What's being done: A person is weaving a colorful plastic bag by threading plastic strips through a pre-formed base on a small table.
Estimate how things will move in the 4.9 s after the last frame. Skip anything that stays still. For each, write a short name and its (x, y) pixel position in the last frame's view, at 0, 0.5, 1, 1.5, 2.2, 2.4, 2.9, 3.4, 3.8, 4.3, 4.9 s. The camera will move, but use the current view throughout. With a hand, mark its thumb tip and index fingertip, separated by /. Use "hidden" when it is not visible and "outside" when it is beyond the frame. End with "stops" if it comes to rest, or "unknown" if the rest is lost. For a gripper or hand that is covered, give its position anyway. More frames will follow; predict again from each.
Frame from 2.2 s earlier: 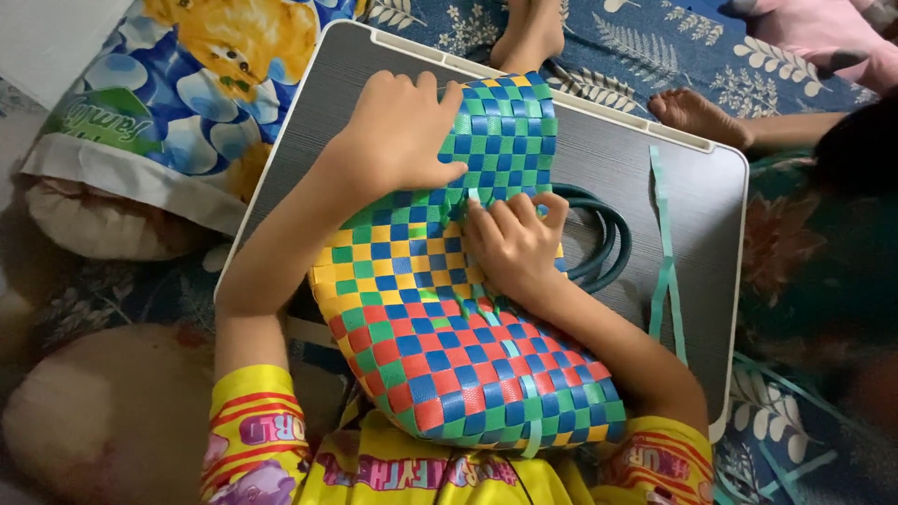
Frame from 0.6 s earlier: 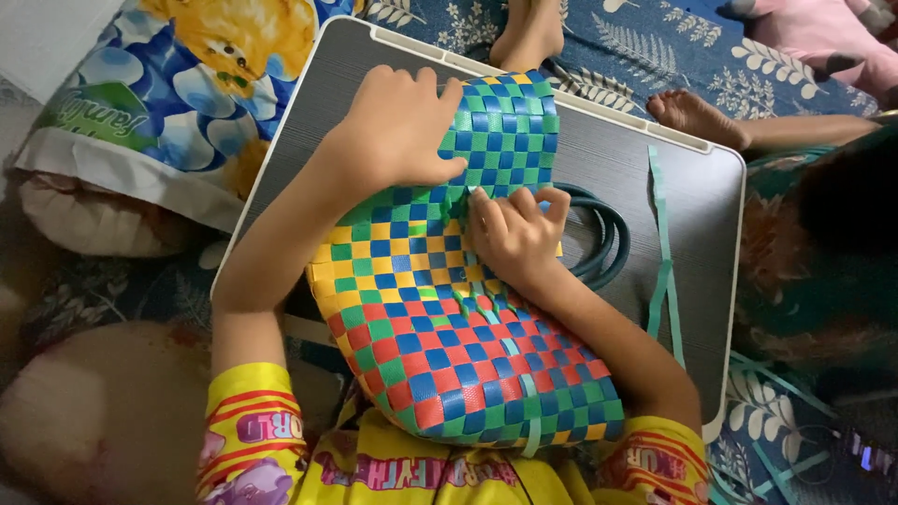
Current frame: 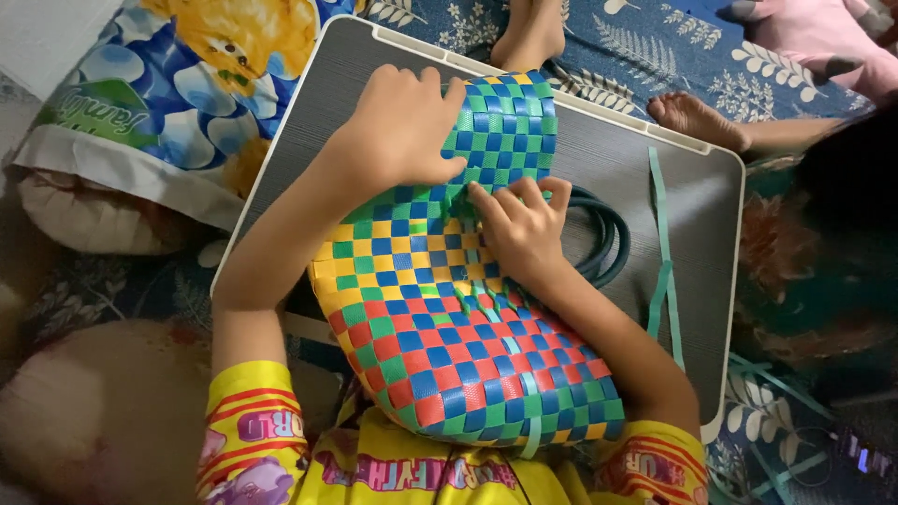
right hand: (482, 193)/(474, 190) (467, 195)/(488, 195) (472, 187)/(486, 200) (471, 191)/(486, 195) (479, 208)/(480, 202) (471, 208)/(476, 201) (470, 211)/(470, 197) (478, 204)/(470, 186) (476, 209)/(471, 189) (470, 214)/(468, 203) (480, 207)/(473, 200)

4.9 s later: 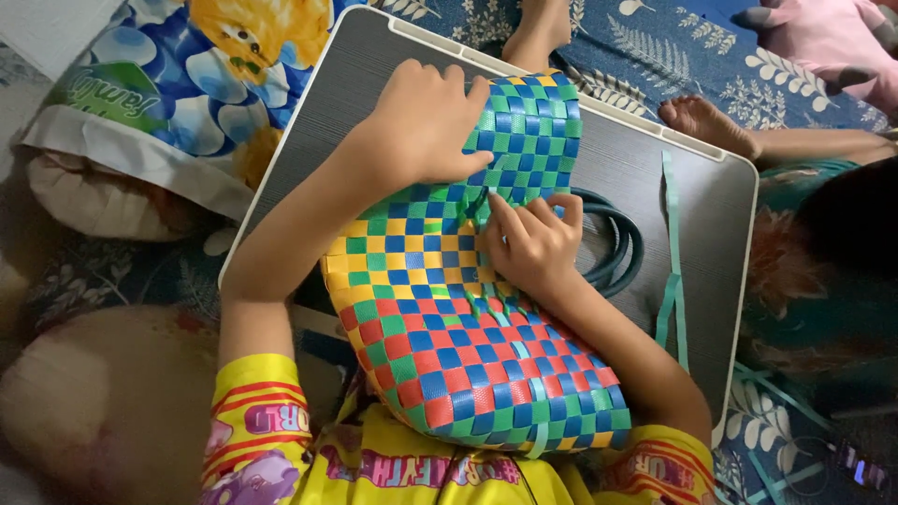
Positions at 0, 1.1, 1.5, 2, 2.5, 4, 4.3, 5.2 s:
light teal plastic strip: (501, 318) (502, 319) (501, 320) (503, 320) (501, 319) (492, 289) stops
left hand: (496, 156)/(479, 78) (504, 160)/(507, 154) (502, 151)/(506, 153) (494, 156)/(511, 155) (509, 145)/(512, 151) (521, 138)/(518, 113) (522, 149)/(523, 122) (509, 87)/(505, 58)
right hand: (496, 207)/(489, 199) (494, 204)/(498, 195) (494, 206)/(499, 195) (496, 207)/(498, 199) (497, 208)/(500, 199) (504, 156)/(526, 116) (501, 164)/(519, 150) (491, 173)/(506, 146)

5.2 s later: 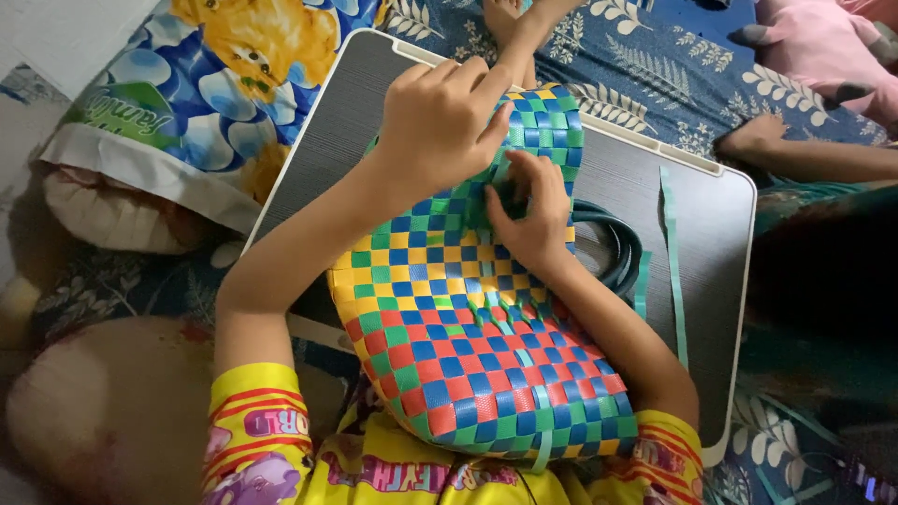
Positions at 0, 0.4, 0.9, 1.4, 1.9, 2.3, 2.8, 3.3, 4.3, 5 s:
light teal plastic strip: (492, 299) (493, 299) (493, 298) (493, 298) (493, 297) (493, 297) (493, 298) (493, 299) (494, 281) (492, 275)
left hand: (510, 102)/(505, 75) (506, 101)/(504, 83) (506, 102)/(503, 90) (510, 111)/(502, 95) (495, 118)/(481, 89) (497, 122)/(487, 92) (500, 123)/(491, 91) (500, 127)/(490, 95) (501, 121)/(473, 92) (533, 158)/(466, 104)
right hand: (493, 184)/(507, 158) (496, 180)/(507, 154) (499, 179)/(501, 172) (499, 178)/(503, 171) (500, 173)/(498, 169) (490, 187)/(500, 164) (496, 178)/(509, 180) (499, 176)/(502, 171) (497, 171)/(582, 103) (511, 156)/(584, 123)

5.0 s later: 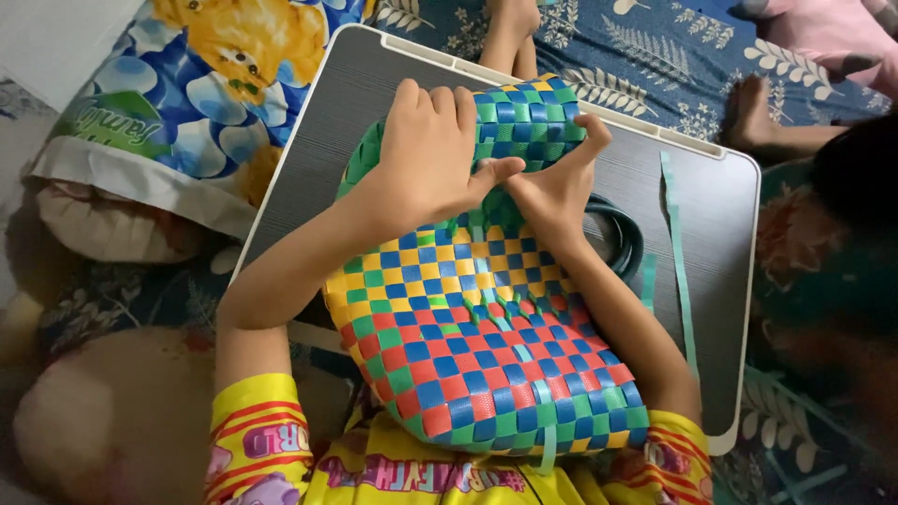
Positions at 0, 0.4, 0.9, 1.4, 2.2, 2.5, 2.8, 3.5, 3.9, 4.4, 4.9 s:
left hand: (522, 161)/(451, 107) (503, 136)/(476, 85) (501, 136)/(479, 84) (501, 138)/(483, 84) (516, 129)/(474, 94) (509, 132)/(484, 84) (506, 134)/(483, 89) (512, 145)/(477, 95) (520, 179)/(472, 107) (519, 180)/(485, 96) (501, 142)/(483, 98)
right hand: (500, 159)/(574, 121) (495, 150)/(546, 98) (483, 168)/(538, 96) (482, 170)/(556, 95) (489, 147)/(568, 98) (494, 144)/(549, 92) (495, 148)/(506, 112) (502, 109)/(505, 130) (504, 88)/(509, 101) (530, 79)/(524, 95) (540, 99)/(518, 115)

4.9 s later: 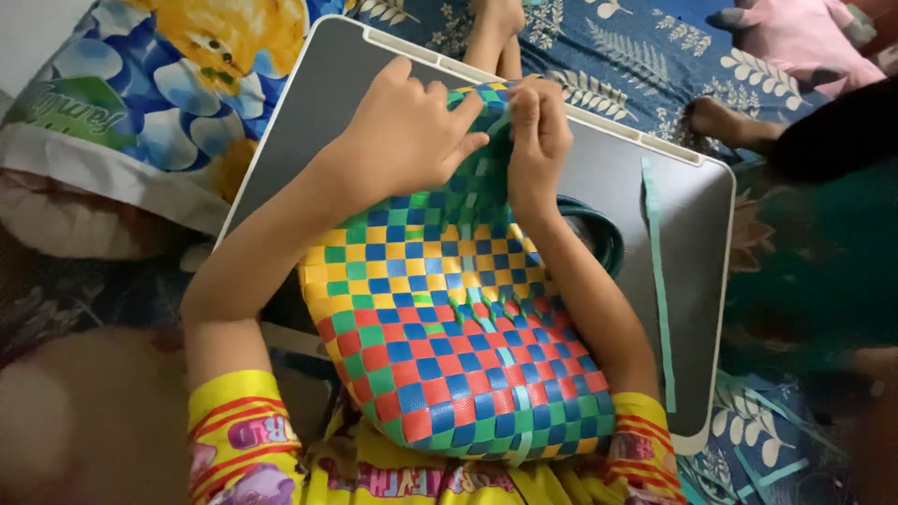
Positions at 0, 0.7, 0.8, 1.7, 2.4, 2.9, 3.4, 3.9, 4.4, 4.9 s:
right hand: (528, 96)/(505, 112) (494, 117)/(512, 119) (494, 117)/(509, 120) (493, 125)/(496, 120) (495, 122)/(492, 129) (492, 122)/(488, 122) (496, 120)/(502, 136) (495, 123)/(495, 136) (503, 134)/(501, 144) (491, 119)/(494, 128)

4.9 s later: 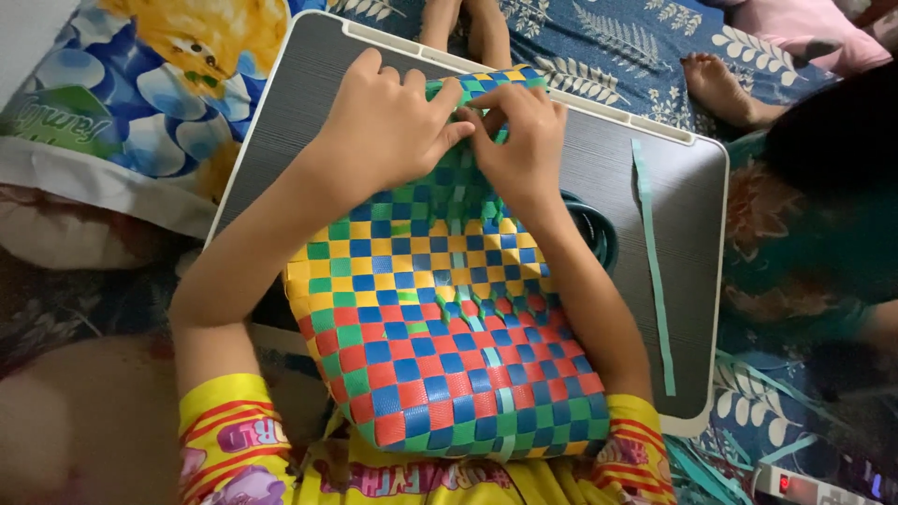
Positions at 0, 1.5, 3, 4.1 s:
left hand: (472, 126)/(445, 83) (470, 135)/(449, 78) (470, 134)/(431, 91) (466, 148)/(416, 117)
right hand: (472, 108)/(475, 117) (468, 119)/(467, 111) (486, 86)/(478, 56) (456, 33)/(466, 49)

